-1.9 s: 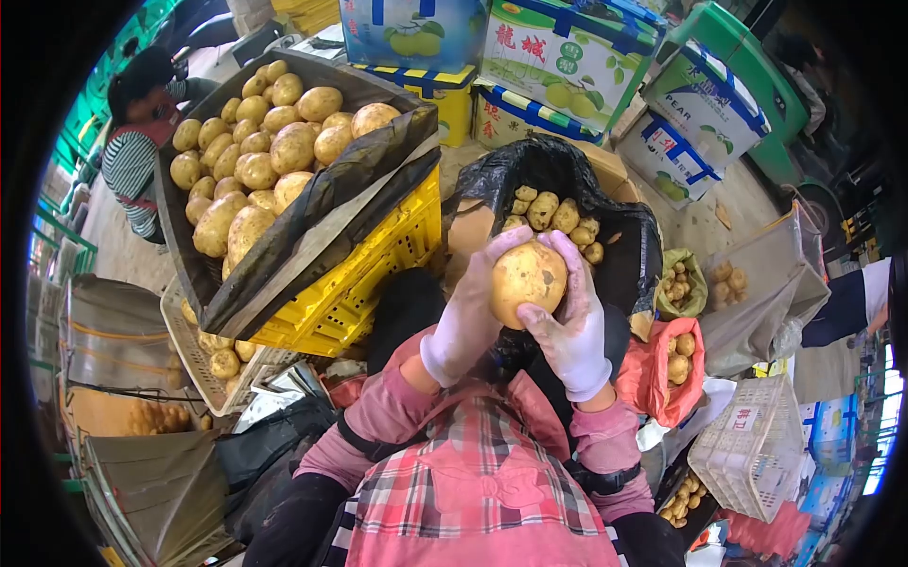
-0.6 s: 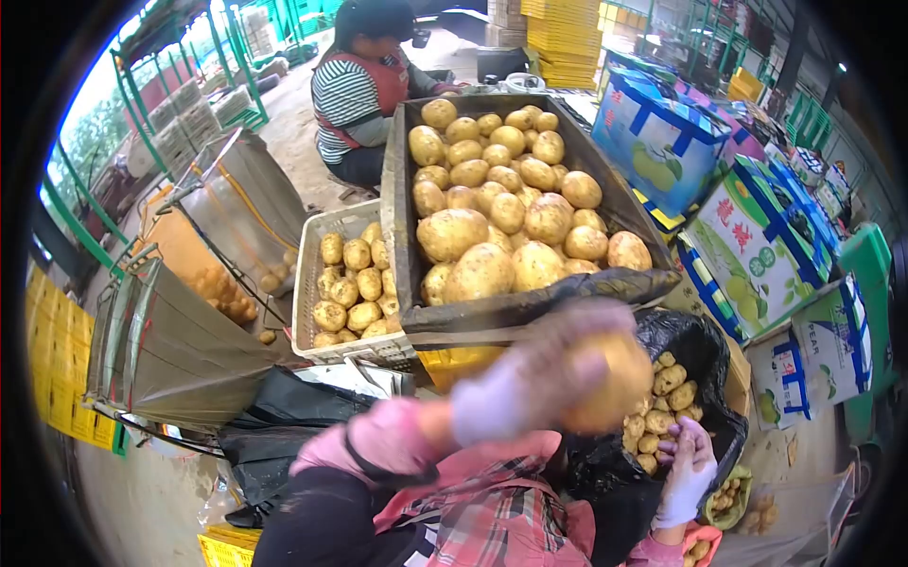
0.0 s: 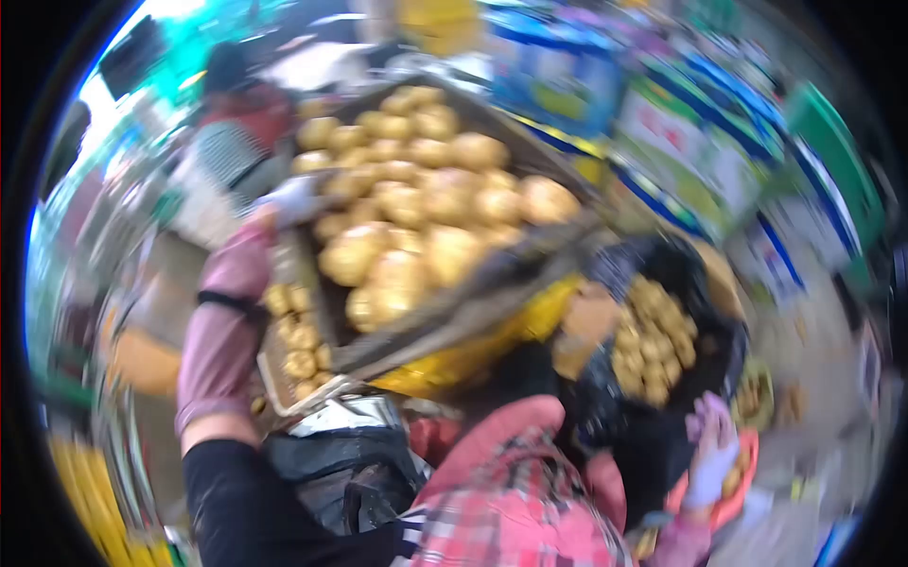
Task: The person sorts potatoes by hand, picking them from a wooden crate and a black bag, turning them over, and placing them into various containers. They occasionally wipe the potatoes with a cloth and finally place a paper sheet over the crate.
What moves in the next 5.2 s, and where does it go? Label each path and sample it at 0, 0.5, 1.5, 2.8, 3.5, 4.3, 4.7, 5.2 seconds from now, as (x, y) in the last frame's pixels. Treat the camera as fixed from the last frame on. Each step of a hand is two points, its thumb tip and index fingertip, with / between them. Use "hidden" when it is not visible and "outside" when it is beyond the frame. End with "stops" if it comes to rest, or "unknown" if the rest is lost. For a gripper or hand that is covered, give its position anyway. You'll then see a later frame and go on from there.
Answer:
oval potato with dirt patches: hidden hidden hidden (674, 391) (665, 399) (659, 416) stops
oval yellow potato: hidden hidden hidden (641, 442) (642, 445) (638, 464) (612, 445) (583, 423)
left hand: (337, 197)/(332, 171) (411, 288)/(405, 250) (440, 291)/(428, 272) (643, 394)/(678, 404) (664, 440)/(660, 361) (661, 456)/(664, 381) (650, 443)/(671, 387) (648, 445)/(663, 391)
right hand: (713, 408)/(708, 397) (748, 378)/(747, 372) (651, 366)/(668, 358) (667, 415)/(690, 359) (706, 400)/(689, 373) (683, 422)/(682, 399) (665, 424)/(670, 386) (661, 435)/(665, 389)

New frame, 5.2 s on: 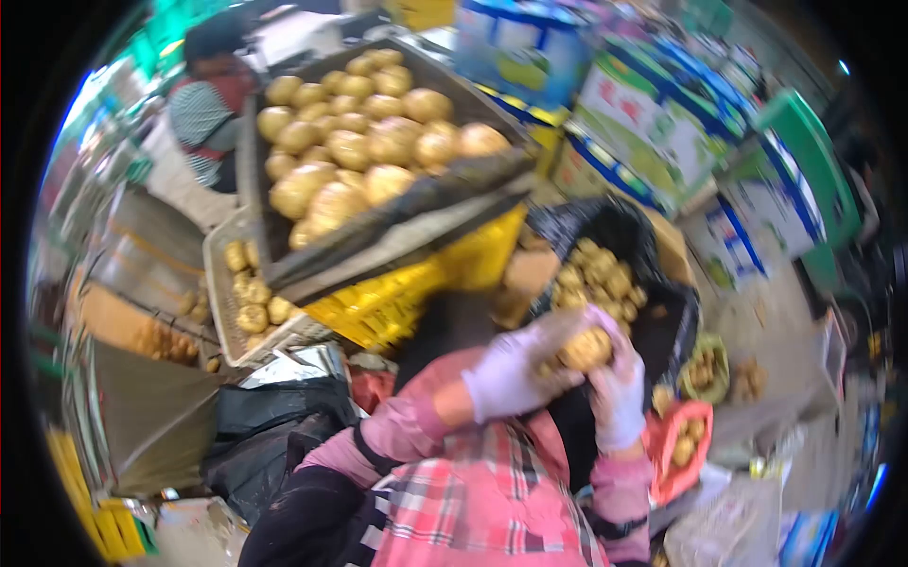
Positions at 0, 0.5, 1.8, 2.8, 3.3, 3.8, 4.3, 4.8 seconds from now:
oval potato with dirt patches: (585, 349) (544, 227) (452, 120) stops
oval yellow potato: (515, 352) (497, 335) (597, 336) (610, 335) (582, 331) (574, 334) (584, 360) (598, 362)
left hand: (576, 376)/(588, 317) (481, 313)/(499, 300) (594, 359)/(597, 307) (569, 332)/(576, 329) (568, 333)/(580, 294) (571, 353)/(567, 298) (571, 367)/(571, 334) (582, 367)/(587, 341)
right hand: (590, 365)/(592, 318) (522, 227)/(536, 191) (622, 338)/(615, 314) (609, 346)/(640, 312) (575, 354)/(607, 302) (575, 364)/(591, 315) (582, 378)/(596, 334) (590, 374)/(604, 334)

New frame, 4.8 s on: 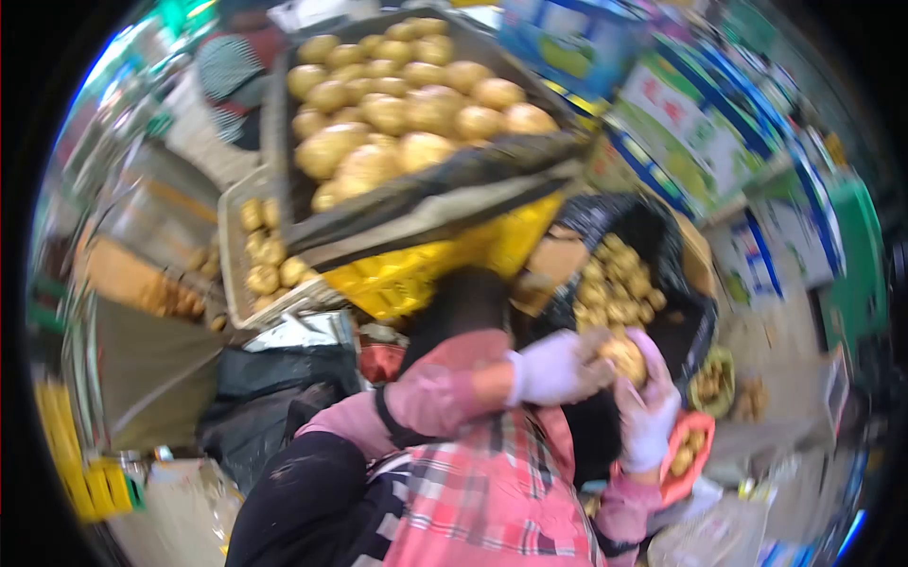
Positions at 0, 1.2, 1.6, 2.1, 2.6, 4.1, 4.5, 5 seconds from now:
oval yellow potato: (620, 363) (387, 131) stops
golden potato: hidden hidden hidden hidden (624, 266) (585, 344) (832, 450) hidden
left hand: (608, 367)/(614, 341) (293, 181)/(280, 152) (304, 168)/(301, 152) (283, 179)/(275, 174) (315, 168)/(308, 156) (557, 318)/(583, 327) (537, 232)/(534, 201) (379, 155)/(362, 136)
right hand: (617, 376)/(634, 336) (493, 79)/(479, 52) (680, 317)/(680, 313) (589, 287)/(593, 284) (618, 268)/(616, 258) (589, 362)/(616, 316) (823, 424)/(843, 449) (734, 332)/(737, 321)

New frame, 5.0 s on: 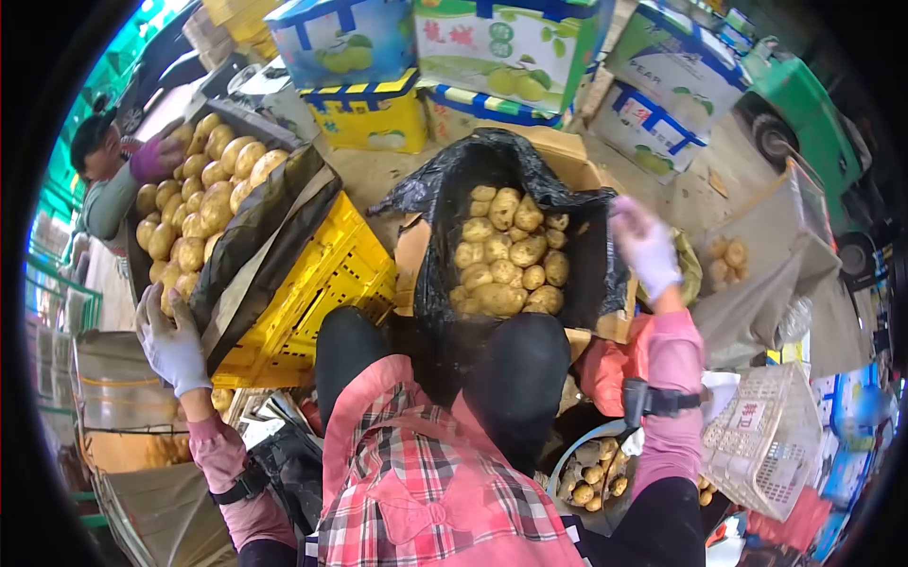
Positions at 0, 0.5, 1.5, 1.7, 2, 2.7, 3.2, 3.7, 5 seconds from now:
oblong blemished potato: hidden hidden (375, 318) (374, 327) (378, 344) (425, 339) (872, 228) hidden hidden
left hand: (169, 295)/(157, 286) (175, 296)/(174, 289) (343, 318)/(378, 285) (349, 335)/(380, 302) (343, 325)/(375, 302) (392, 334)/(408, 304) (369, 323)/(370, 295) (203, 248)/(193, 234) (352, 289)/(386, 274)
right hand: (623, 216)/(623, 202) (496, 275)/(494, 260) (370, 351)/(365, 283) (366, 337)/(368, 293) (377, 342)/(388, 295) (402, 367)/(431, 301) unknown

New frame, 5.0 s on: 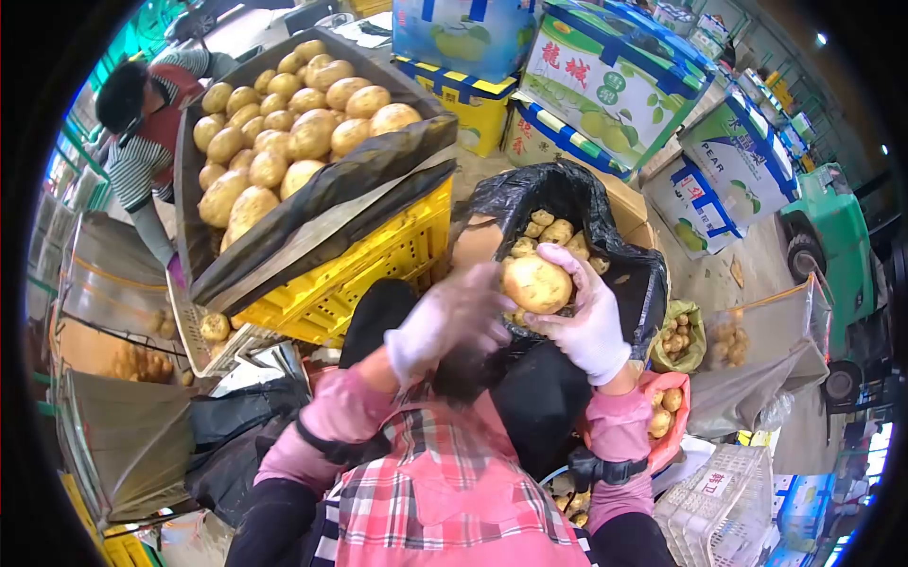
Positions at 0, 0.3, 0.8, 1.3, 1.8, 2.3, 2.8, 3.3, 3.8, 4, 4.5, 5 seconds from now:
smooth yellow potato: (536, 283) (506, 298) (500, 301) (505, 300) (516, 317) (506, 320) (505, 334) (504, 348) (503, 363) (501, 359) (473, 287) (231, 150)
left hand: (473, 271)/(495, 268) (489, 325)/(485, 263) (482, 336)/(481, 268) (484, 323)/(490, 267) (474, 308)/(500, 278) (473, 328)/(505, 285) (505, 330)/(529, 304) (510, 370)/(520, 322) (498, 351)/(530, 339) (501, 353)/(504, 310) (408, 264)/(417, 253) (187, 229)/(176, 223)
right hand: (527, 322)/(545, 251) (484, 330)/(532, 257) (537, 298)/(527, 272) (500, 340)/(552, 265) (491, 362)/(586, 275) (519, 328)/(549, 282) (493, 312)/(510, 267) (496, 305)/(499, 271) (549, 311)/(549, 282) (489, 378)/(501, 325) (445, 327)/(448, 255) (233, 152)/(216, 136)

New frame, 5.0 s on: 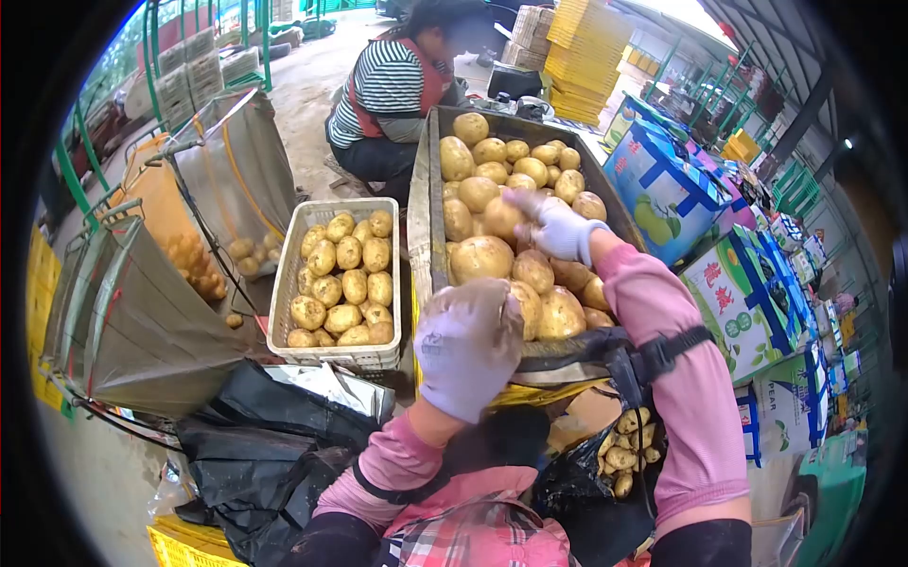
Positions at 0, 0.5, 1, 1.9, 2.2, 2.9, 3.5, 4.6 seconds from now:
smooth yellow potato: (505, 217) (540, 247) stops
large speckled potato: hidden hidden hidden (683, 486) (643, 490) (620, 471) (634, 483) (646, 507)
left hand: (510, 305)/(502, 288) (507, 305)/(501, 291) (497, 308)/(478, 281) (630, 461)/(635, 451) (625, 482)/(636, 471) (610, 495)/(618, 438) (626, 476)/(630, 454) (645, 485)/(643, 483)
right hand: (520, 230)/(507, 195) (725, 365)/(725, 341) (632, 472)/(637, 474) (676, 515)/(700, 456) (656, 506)/(669, 472) (617, 484)/(613, 474) (649, 493)/(653, 473) (650, 529)/(663, 494)

